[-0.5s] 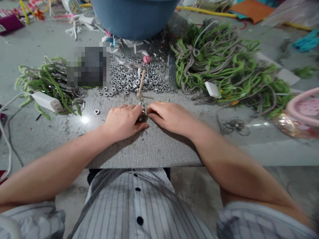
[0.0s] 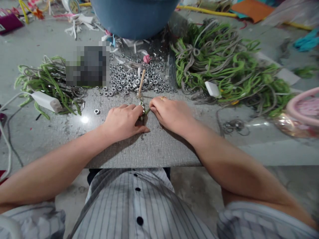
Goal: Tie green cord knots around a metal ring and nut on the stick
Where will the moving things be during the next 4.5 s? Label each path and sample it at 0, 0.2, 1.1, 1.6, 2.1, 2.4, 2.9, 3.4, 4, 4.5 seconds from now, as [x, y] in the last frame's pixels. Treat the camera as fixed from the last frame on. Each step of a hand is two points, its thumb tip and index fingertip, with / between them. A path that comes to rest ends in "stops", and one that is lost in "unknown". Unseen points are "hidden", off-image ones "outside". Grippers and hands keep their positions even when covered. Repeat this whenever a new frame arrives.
left hand: [146, 129]/[137, 116] [146, 131]/[138, 116] [141, 96]/[135, 112] [142, 99]/[138, 113] [141, 102]/[137, 113] [136, 109]/[139, 113] [140, 113]/[139, 116] [141, 116]/[138, 117] [140, 112]/[138, 114] [141, 115]/[141, 112]
right hand: [154, 107]/[151, 110] [153, 107]/[151, 109] [140, 129]/[137, 129] [130, 138]/[133, 133] [132, 133]/[135, 133] [141, 116]/[143, 119] [144, 105]/[149, 109] [142, 110]/[143, 110] [146, 102]/[155, 112] [141, 107]/[149, 116]

